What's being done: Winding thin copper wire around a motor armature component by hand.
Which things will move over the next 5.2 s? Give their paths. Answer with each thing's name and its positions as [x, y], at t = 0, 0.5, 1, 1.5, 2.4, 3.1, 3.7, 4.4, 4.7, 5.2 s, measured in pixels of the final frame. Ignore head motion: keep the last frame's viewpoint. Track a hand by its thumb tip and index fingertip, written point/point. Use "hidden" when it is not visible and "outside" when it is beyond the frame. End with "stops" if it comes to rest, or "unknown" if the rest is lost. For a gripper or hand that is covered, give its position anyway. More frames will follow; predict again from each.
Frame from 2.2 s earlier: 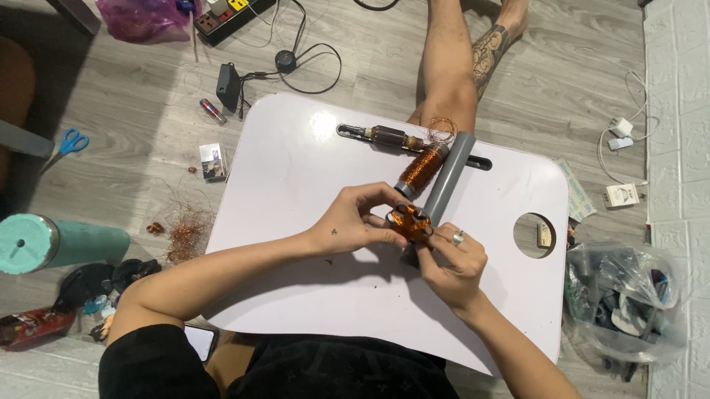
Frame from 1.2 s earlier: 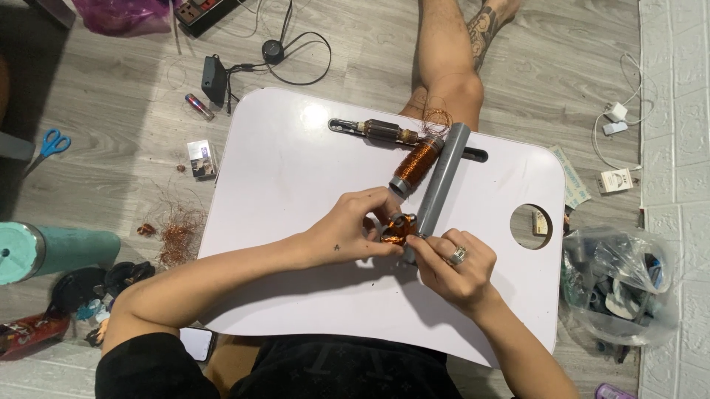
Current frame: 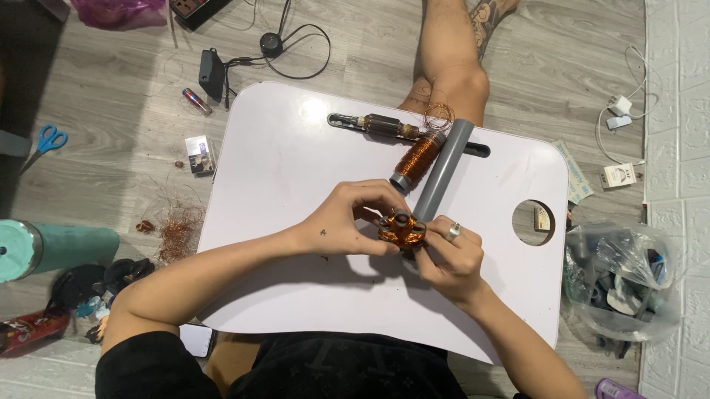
star-shaped armature wound with copper wire: [402, 228] [402, 211] [403, 214] [410, 231] [399, 205] [398, 207] [398, 205] [406, 253] [411, 228] [401, 211]
left hand: [396, 248]/[405, 217] [403, 232]/[401, 200] [408, 229]/[406, 202] [404, 251]/[409, 219] [407, 225]/[395, 200] [404, 224]/[392, 203] [403, 222]/[391, 201] [398, 268]/[408, 244] [405, 249]/[405, 216] [407, 226]/[403, 198]
right hand: [415, 231]/[410, 238] [411, 230]/[405, 240] [433, 230]/[422, 234] [430, 227]/[418, 236] [422, 237]/[414, 241] [426, 235]/[415, 239] [421, 231]/[416, 234] [433, 222]/[425, 228] [424, 229]/[417, 241] [411, 234]/[408, 236]

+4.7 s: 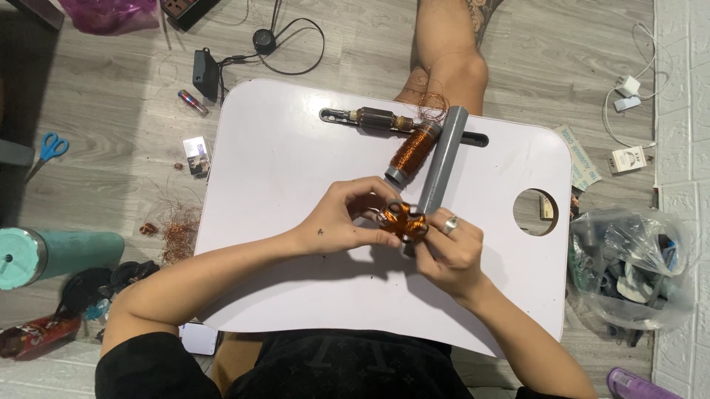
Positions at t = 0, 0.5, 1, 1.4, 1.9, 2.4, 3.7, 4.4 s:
star-shaped armature wound with copper wire: [404, 222] [393, 204] [402, 236] [405, 242] [396, 206] [398, 199] [395, 188] [398, 211]
gray plastic pipe: [435, 180] [426, 183] [435, 178] [440, 179] [430, 172] [421, 174] [427, 174] [422, 192]
left hand: [398, 243]/[398, 209] [400, 219]/[396, 191] [395, 250]/[406, 223] [395, 255]/[405, 229] [403, 229]/[396, 194] [394, 222]/[396, 185] [396, 210]/[393, 176] [405, 226]/[402, 195]
right hand: [418, 222]/[411, 234] [405, 228]/[402, 229] [427, 212]/[418, 216] [425, 211]/[417, 217] [399, 229]/[395, 236] [489, 43]/[501, 40] [438, 175]/[416, 142] [425, 229]/[419, 233]

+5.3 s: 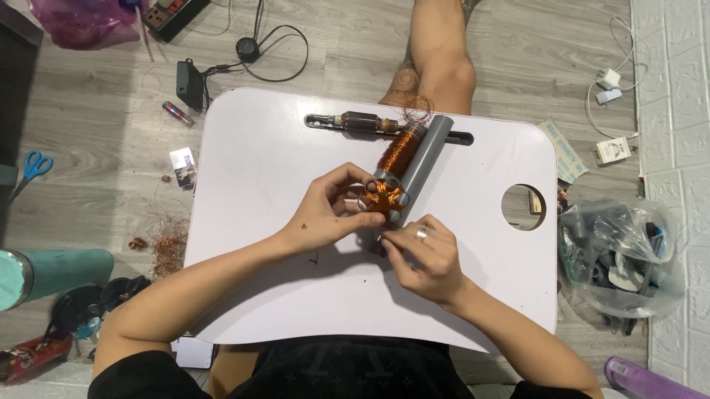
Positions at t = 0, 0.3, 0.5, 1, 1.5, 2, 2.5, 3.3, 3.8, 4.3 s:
star-shaped armature wound with copper wire: [383, 195] [380, 203] [388, 223] [380, 236] [383, 203] [382, 216] [390, 233] [387, 217] [396, 219] [387, 209]
left hand: [387, 221]/[376, 190] [386, 218]/[378, 195] [392, 238]/[391, 213] [377, 250]/[385, 229] [382, 225]/[382, 192] [386, 229]/[387, 205] [382, 246]/[394, 212] [389, 233]/[394, 202] [392, 235]/[395, 202] [388, 224]/[392, 192]
right hand: [386, 237]/[382, 237] [397, 236]/[393, 240] [409, 223]/[405, 227] [405, 223]/[403, 228] [393, 228]/[387, 230] [413, 219]/[405, 220] [406, 220]/[402, 218] [413, 219]/[403, 222] [407, 219]/[403, 225] [417, 214]/[407, 215]

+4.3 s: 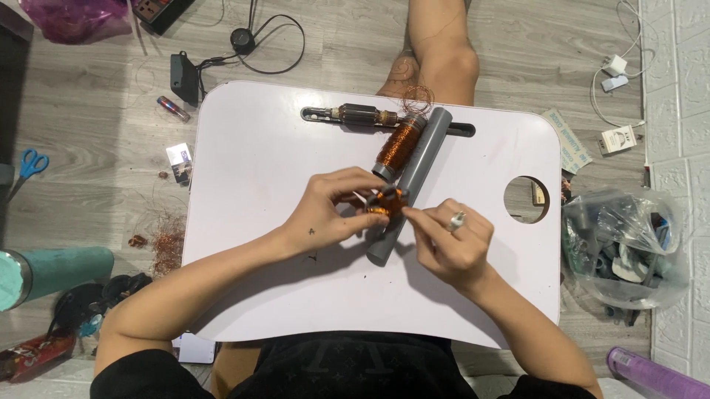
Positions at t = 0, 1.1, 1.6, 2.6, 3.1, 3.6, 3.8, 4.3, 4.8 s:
star-shaped armature wound with copper wire: [385, 203] [384, 220] [394, 215] [382, 193] [382, 186] [385, 197] [386, 194] [383, 190] [383, 187]
left hand: [387, 218]/[390, 185] [387, 231]/[394, 205] [389, 236]/[394, 204] [386, 215]/[383, 183] [381, 209]/[376, 175] [388, 219]/[382, 183] [386, 217]/[380, 182] [385, 213]/[377, 179] [383, 212]/[376, 177]
right hand: [416, 207]/[406, 209] [418, 211]/[409, 214] [416, 208]/[406, 217] [413, 225]/[402, 227] [394, 233]/[386, 238] [399, 226]/[403, 210] [392, 233]/[397, 225] stops

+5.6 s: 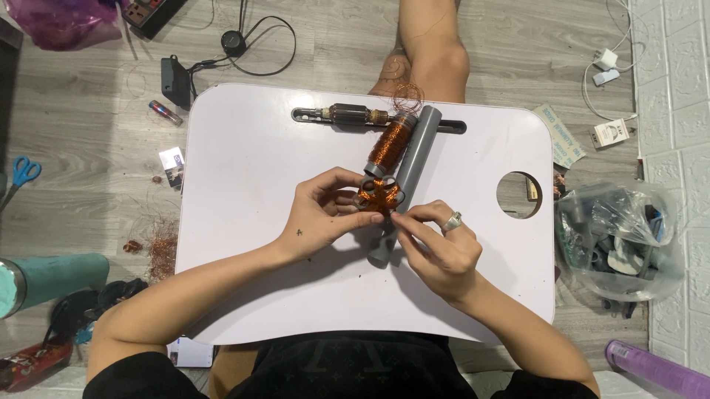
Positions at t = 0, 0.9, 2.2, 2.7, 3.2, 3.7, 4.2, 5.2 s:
right hand: [399, 217]/[391, 217] [393, 218]/[393, 215] [393, 221]/[393, 213] [392, 221]/[390, 215] [389, 218]/[386, 211] [395, 217]/[395, 211] [400, 210]/[402, 199] [402, 209]/[397, 203]

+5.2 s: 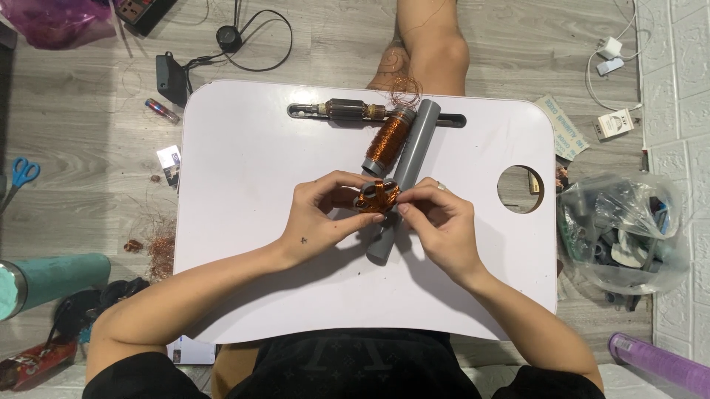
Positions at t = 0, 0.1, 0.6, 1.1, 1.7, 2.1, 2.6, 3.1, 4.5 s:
right hand: [400, 207]/[395, 200] [400, 207]/[394, 200] [397, 204]/[393, 198] [392, 204]/[402, 202] [391, 203]/[396, 196] [389, 206]/[394, 201] [387, 208]/[388, 201] [385, 208]/[387, 199] [391, 211]/[390, 206]

